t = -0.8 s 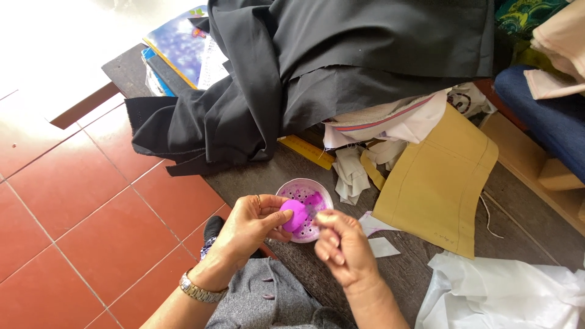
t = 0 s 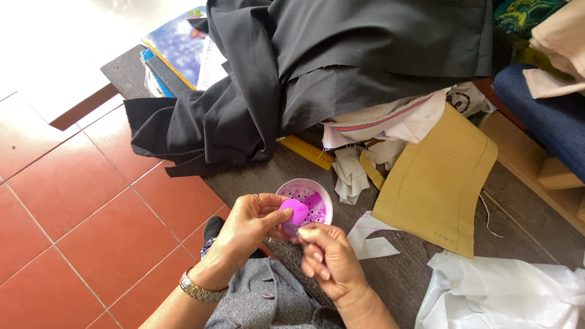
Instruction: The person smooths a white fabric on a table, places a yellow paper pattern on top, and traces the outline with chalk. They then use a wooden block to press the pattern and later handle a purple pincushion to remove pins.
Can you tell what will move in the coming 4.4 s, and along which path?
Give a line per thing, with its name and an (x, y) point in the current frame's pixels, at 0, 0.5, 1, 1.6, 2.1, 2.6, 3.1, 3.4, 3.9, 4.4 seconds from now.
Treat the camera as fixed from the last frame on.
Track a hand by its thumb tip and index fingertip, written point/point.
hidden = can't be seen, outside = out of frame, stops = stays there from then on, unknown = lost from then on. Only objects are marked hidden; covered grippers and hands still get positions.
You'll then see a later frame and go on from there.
small metal razor blade: (292, 230) (291, 231) (290, 234) (308, 213) (310, 213) (307, 215) (301, 222) (314, 212) (311, 211) (323, 204)
right hand: (304, 232)/(302, 232) (301, 232)/(301, 235) (300, 235)/(298, 239) (317, 219)/(315, 224) (318, 220)/(316, 225) (315, 220)/(314, 224) (311, 227)/(310, 229) (321, 218)/(317, 223) (318, 218)/(315, 223) (331, 208)/(324, 217)

